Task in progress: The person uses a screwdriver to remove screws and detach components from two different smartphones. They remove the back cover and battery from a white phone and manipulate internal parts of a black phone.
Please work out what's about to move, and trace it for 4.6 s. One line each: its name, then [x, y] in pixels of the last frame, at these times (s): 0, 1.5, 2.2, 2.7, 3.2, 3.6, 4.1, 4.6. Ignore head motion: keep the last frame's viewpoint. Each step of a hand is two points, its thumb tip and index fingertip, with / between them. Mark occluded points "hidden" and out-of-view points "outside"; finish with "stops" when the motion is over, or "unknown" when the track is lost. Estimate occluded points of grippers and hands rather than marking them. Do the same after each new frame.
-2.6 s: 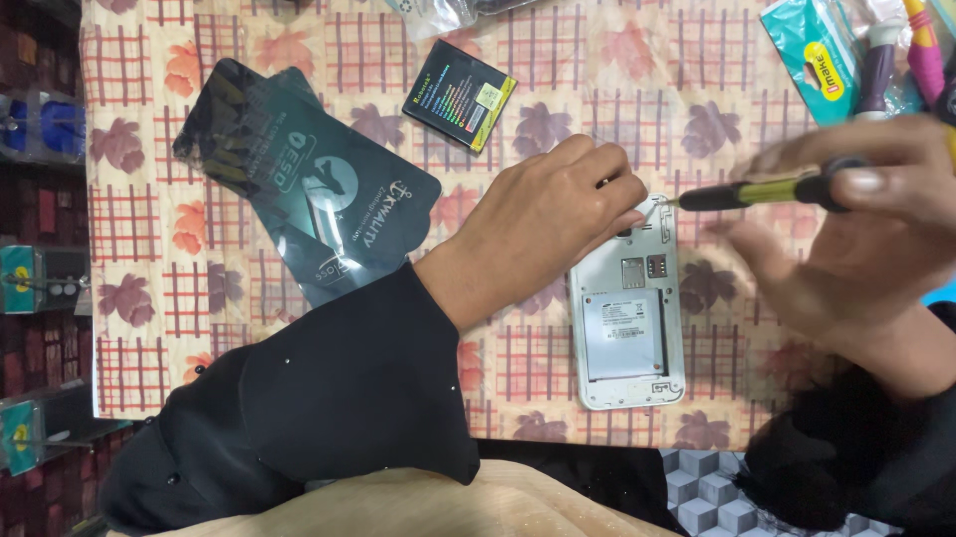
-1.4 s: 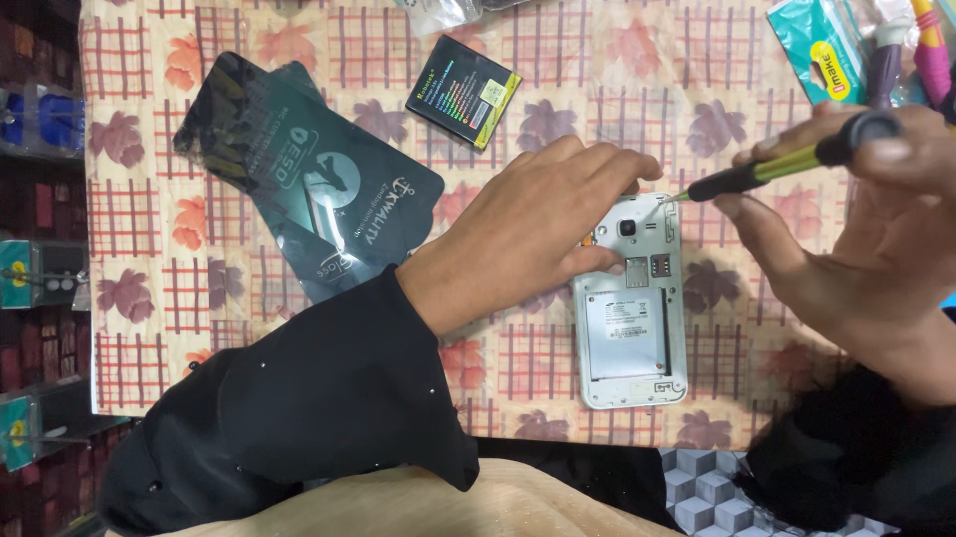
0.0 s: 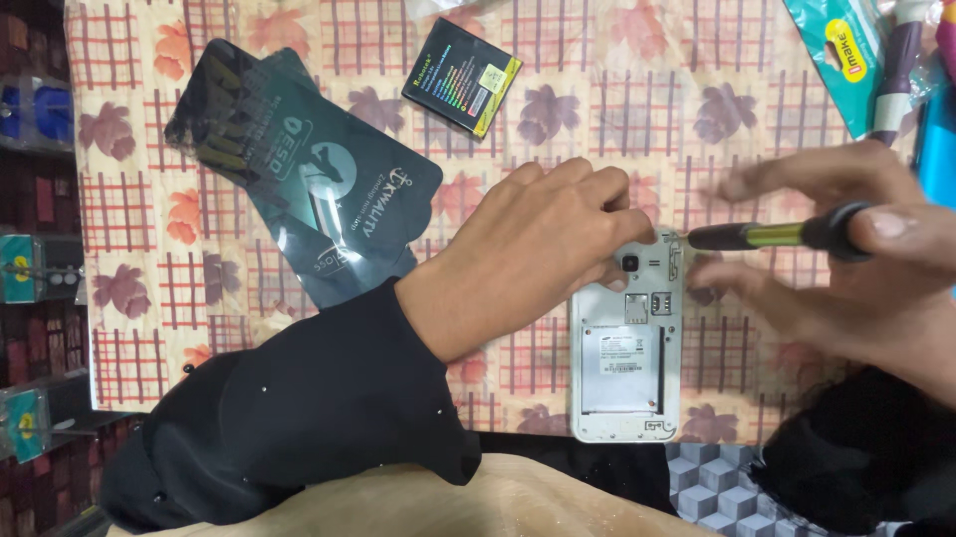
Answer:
green and black screwdriver: [771, 234] [839, 237] [721, 342] [690, 332] [685, 333] [689, 334] [812, 308] [824, 225]
left hand: [613, 282]/[635, 236] [618, 284]/[638, 235] [620, 276]/[635, 225] [613, 219]/[646, 208] [625, 216]/[647, 203] [617, 207]/[652, 190] [629, 223]/[640, 208] [639, 222]/[638, 210]
right hand: [735, 292]/[826, 212] [759, 247]/outside [701, 338]/[702, 335] [681, 338]/[675, 341] [680, 328]/[667, 338] [678, 332]/[677, 338] [737, 334]/[729, 302] [763, 228]/[801, 224]

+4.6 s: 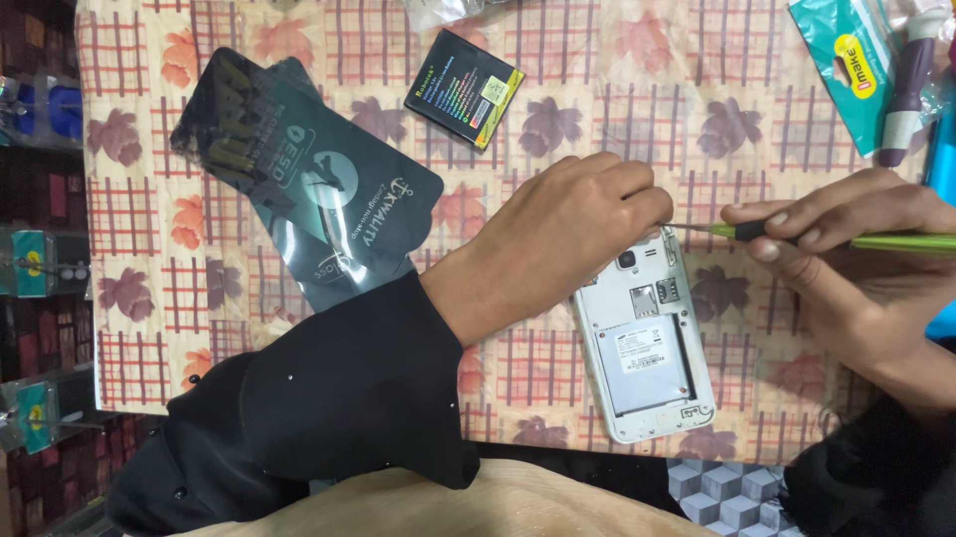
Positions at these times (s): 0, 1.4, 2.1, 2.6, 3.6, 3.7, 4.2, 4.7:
green and black screwdriver: [836, 239] [797, 355] [906, 286] [876, 245] [711, 439] [677, 381] [883, 312] [810, 325]
white smartphone without back cover: [641, 334] [639, 344] [652, 350] [647, 352] [643, 346] [643, 346] [655, 343] [659, 345]
left hand: [648, 231]/[648, 219] [647, 237]/[653, 226] [648, 231]/[651, 228] [624, 240]/[646, 222] [523, 229]/[516, 232] [522, 232]/[522, 228] [598, 286]/[616, 251] [605, 271]/[630, 265]
right hand: [774, 240]/[813, 237] [742, 333]/[743, 328] [805, 272]/[815, 270] [785, 221]/[849, 224] [677, 414]/[675, 398] [676, 401]/[658, 368] [760, 350]/[752, 290] [751, 345]/[751, 293]

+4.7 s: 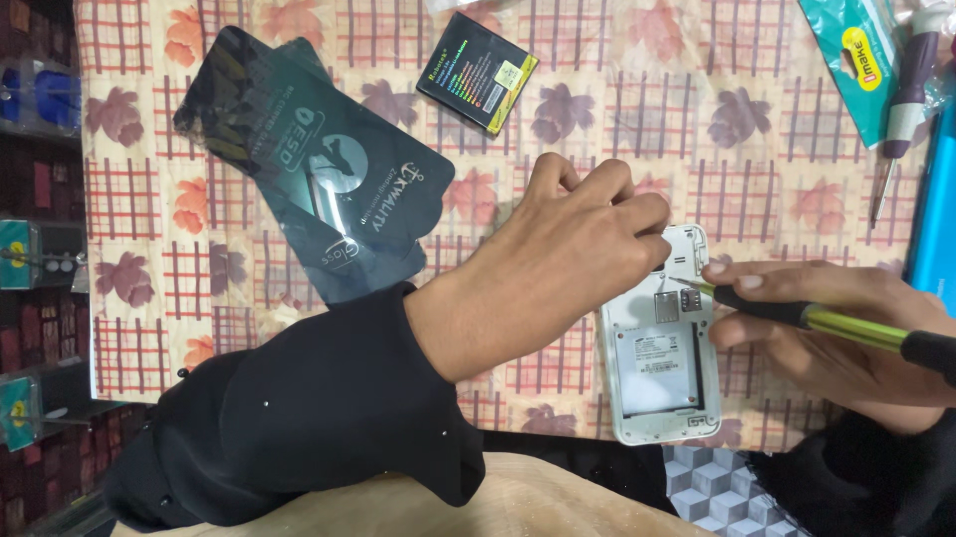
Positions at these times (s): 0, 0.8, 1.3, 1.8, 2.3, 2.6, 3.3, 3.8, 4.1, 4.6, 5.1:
green and black screwdriver: [810, 316] [669, 406] [671, 457] [651, 455] [651, 454] [651, 454] [644, 446] [644, 449] [646, 448] [895, 303] outside
left hand: [607, 260]/[632, 254] [657, 275]/[654, 277] [640, 263]/[617, 280] [649, 263]/[629, 261] [632, 237]/[606, 270] [638, 247]/[611, 268] [636, 253]/[626, 246] [665, 229]/[694, 213] [694, 251]/[706, 230] [675, 256]/[674, 250] [659, 252]/[654, 260]
right hand: [749, 335]/[752, 283] [684, 395]/[655, 498] [761, 506]/[668, 431] outside/[657, 421] [746, 513]/[659, 425] [736, 505]/[661, 429] [725, 506]/[660, 434] [715, 498]/[654, 440] [723, 501]/[658, 437] [897, 310]/[835, 289] [948, 303]/[917, 274]

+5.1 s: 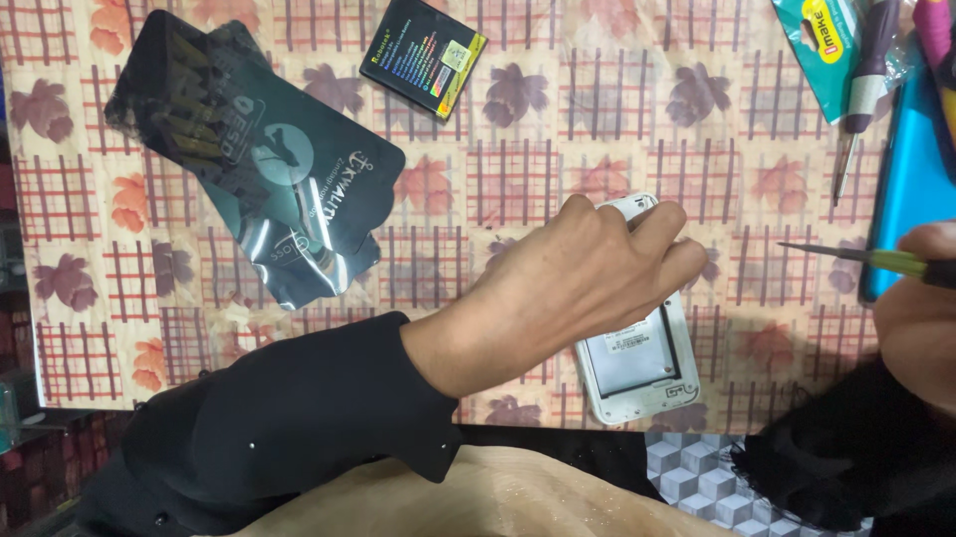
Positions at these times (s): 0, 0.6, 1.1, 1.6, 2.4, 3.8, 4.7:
green and black screwdriver: [938, 272] [886, 278] [852, 281] [841, 284] [812, 324] [780, 334] [778, 342]
white smartphone without back cover: [627, 310] [632, 306] [629, 304] [629, 304] [626, 288] stops
left hand: [632, 238]/[627, 246] [636, 236]/[661, 218] [480, 206]/[508, 177] [478, 211]/[510, 169] [591, 333]/[623, 190] stops
right hand: [924, 279]/[893, 250] [850, 291]/[864, 253] [780, 303]/[801, 255] [774, 317]/[781, 272] [736, 325]/[740, 283] [828, 363]/[739, 301] [807, 378]/[764, 326]

